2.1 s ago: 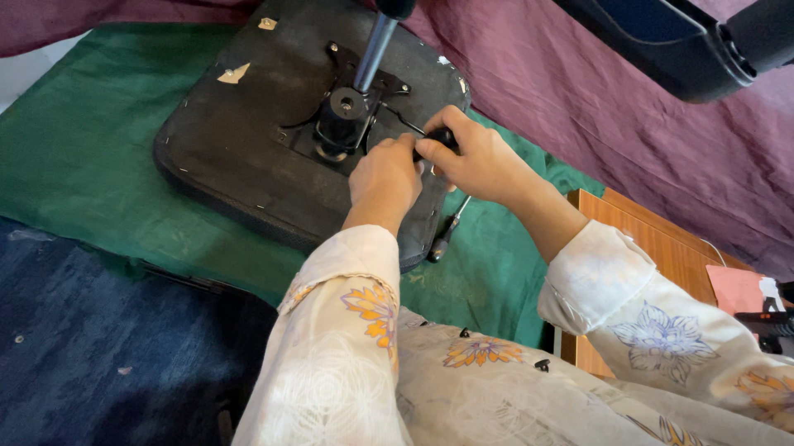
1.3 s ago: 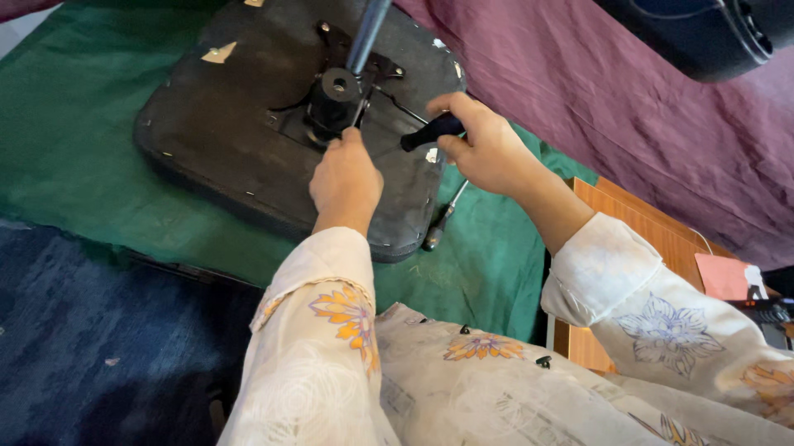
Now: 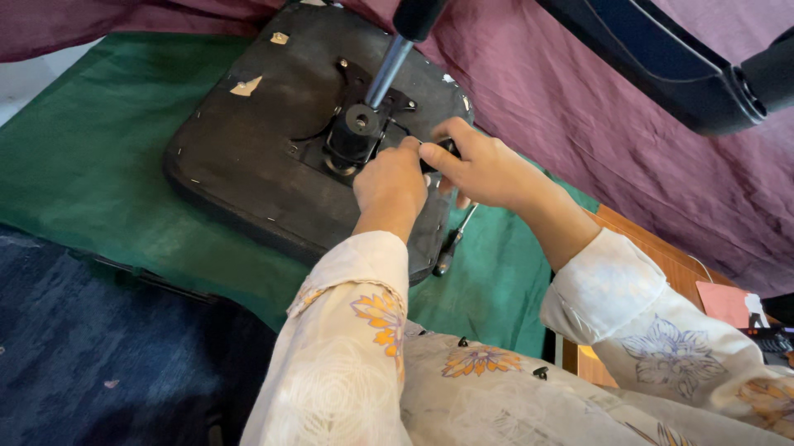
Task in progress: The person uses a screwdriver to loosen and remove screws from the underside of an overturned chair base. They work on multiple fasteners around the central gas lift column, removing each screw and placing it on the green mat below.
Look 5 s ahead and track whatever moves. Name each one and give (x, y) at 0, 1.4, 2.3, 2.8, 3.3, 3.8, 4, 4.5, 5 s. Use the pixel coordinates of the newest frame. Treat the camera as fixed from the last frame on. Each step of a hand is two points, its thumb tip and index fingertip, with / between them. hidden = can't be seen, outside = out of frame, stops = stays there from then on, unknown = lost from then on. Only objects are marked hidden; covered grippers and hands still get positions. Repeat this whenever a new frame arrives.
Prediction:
right hand: (433, 155)/(439, 147) (441, 155)/(447, 141) (438, 156)/(443, 136) (434, 153)/(443, 130) (432, 155)/(436, 136) (437, 151)/(440, 141) (441, 154)/(444, 146) stops

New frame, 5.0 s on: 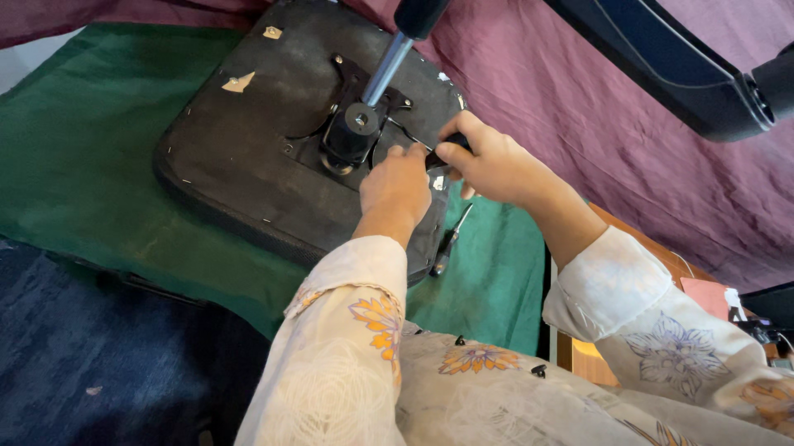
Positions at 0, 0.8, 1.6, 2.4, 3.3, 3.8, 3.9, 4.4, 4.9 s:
right hand: (443, 153)/(446, 144) (436, 149)/(448, 141) (439, 168)/(436, 153) (443, 160)/(445, 150) (444, 148)/(448, 143) (444, 150)/(445, 143) (440, 158)/(440, 149) (436, 156)/(440, 142) (439, 147)/(441, 134)

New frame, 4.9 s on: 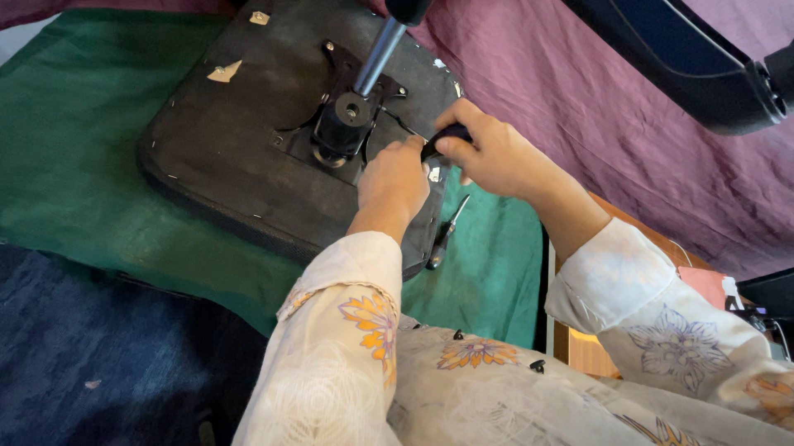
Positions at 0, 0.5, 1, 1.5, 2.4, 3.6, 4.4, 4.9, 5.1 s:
black-handled screwdriver: (439, 140) (438, 140) (440, 140) (441, 145) (440, 144) (443, 151) (439, 150) (440, 147) (438, 156)
left hand: (425, 167)/(418, 146) (424, 168)/(417, 147) (424, 170)/(415, 149) (425, 173)/(413, 151) (422, 171)/(414, 151) (417, 179)/(414, 163) (424, 174)/(418, 150) stops
right hand: (438, 143)/(440, 129) (440, 145)/(439, 132) (435, 143)/(442, 131) (440, 150)/(438, 139) (440, 147)/(443, 137) (437, 153)/(440, 142) (441, 159)/(434, 141) (438, 155)/(437, 145) (433, 167)/(423, 151)

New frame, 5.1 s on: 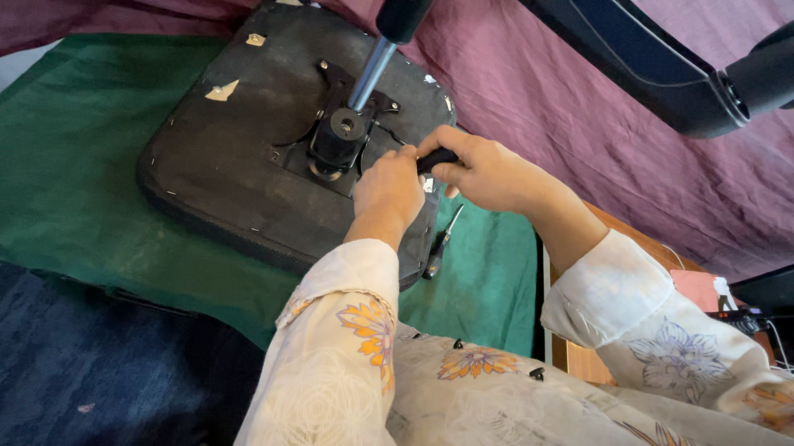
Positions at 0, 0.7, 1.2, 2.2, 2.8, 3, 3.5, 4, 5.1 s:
black-handled screwdriver: (432, 159) (428, 154) (424, 147) (422, 144) (422, 151) (424, 149) (424, 145) (426, 151) (432, 173)
left hand: (419, 179)/(410, 159) (419, 179)/(405, 156) (415, 172)/(398, 153) (414, 171)/(398, 158) (416, 177)/(401, 160) (411, 178)/(404, 159) (416, 177)/(400, 161) (415, 181)/(400, 162) (355, 229)/(348, 207)
right hand: (426, 169)/(417, 154) (432, 158)/(437, 142) (425, 151)/(433, 131) (418, 159)/(428, 130) (422, 169)/(419, 142) (419, 163)/(424, 130) (421, 157)/(424, 125) (424, 152)/(429, 141) (446, 179)/(449, 153)

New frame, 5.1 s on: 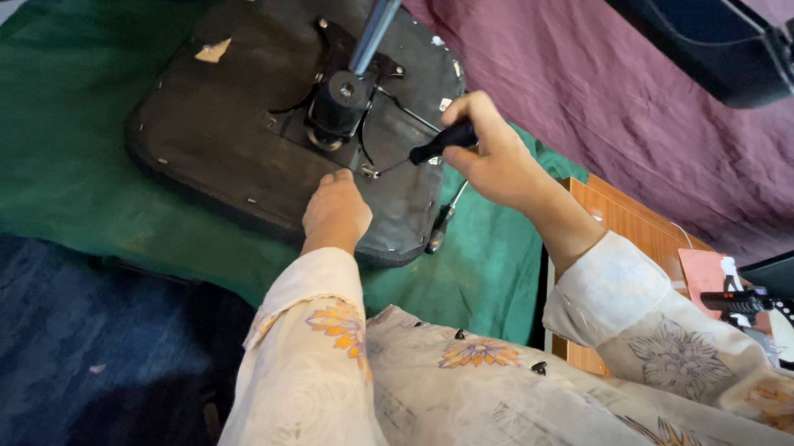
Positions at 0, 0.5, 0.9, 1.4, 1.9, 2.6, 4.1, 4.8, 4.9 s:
black-handled screwdriver: (434, 146) (436, 139) (440, 145) (443, 158) (491, 184) (472, 266) (464, 262) (452, 235) (453, 231)
silver screw: (370, 172) (370, 162) (370, 169) (383, 177) (396, 184) hidden hidden (447, 216) (448, 218)
left hand: (352, 202)/(345, 179) (363, 197)/(356, 168) (368, 192)/(360, 155) (372, 196)/(372, 168) (397, 193)/(399, 177) (458, 225)/(451, 218) (376, 249)/(372, 237) (412, 243)/(403, 242) (412, 243)/(401, 240)
right hand: (449, 153)/(453, 124) (446, 129)/(458, 111) (456, 136)/(469, 117) (465, 175)/(474, 160) (500, 166)/(507, 142) (447, 219)/(453, 215) (464, 228)/(467, 221) (469, 199)/(469, 203) (471, 196)/(471, 200)

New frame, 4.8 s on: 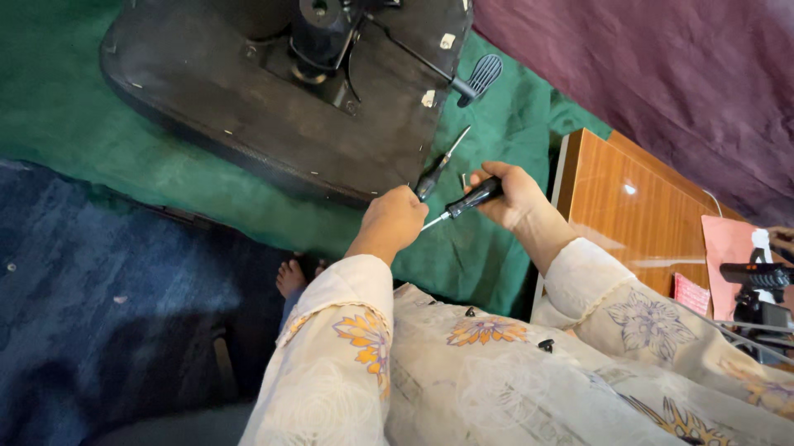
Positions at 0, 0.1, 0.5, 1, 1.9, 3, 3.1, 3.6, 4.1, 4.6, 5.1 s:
black-handled screwdriver: (466, 201) (468, 197) (463, 198) (452, 175) (496, 135) (510, 107) (509, 108) (512, 108) (508, 92) (515, 86) (511, 83)
silver screw: (463, 181) (463, 183) hidden hidden (496, 180) (478, 188) stops
left hand: (425, 208)/(415, 206) (425, 207)/(414, 203) (379, 208)/(360, 200) (365, 172)/(359, 179) (391, 128)/(384, 125) (453, 164)/(443, 152) (453, 165)/(442, 152) (458, 164)/(442, 150) (464, 143)/(458, 119) (503, 112)/(500, 82) (504, 104)/(499, 76)
right hand: (487, 163)/(487, 168) (490, 160)/(489, 165) (489, 162)/(483, 166) (490, 151)/(474, 163) (518, 135)/(505, 137) (525, 102)/(538, 94) (524, 101)/(536, 93) (524, 102)/(533, 93) (513, 98)/(535, 55) (511, 85)/(527, 80) (510, 97)/(506, 73)

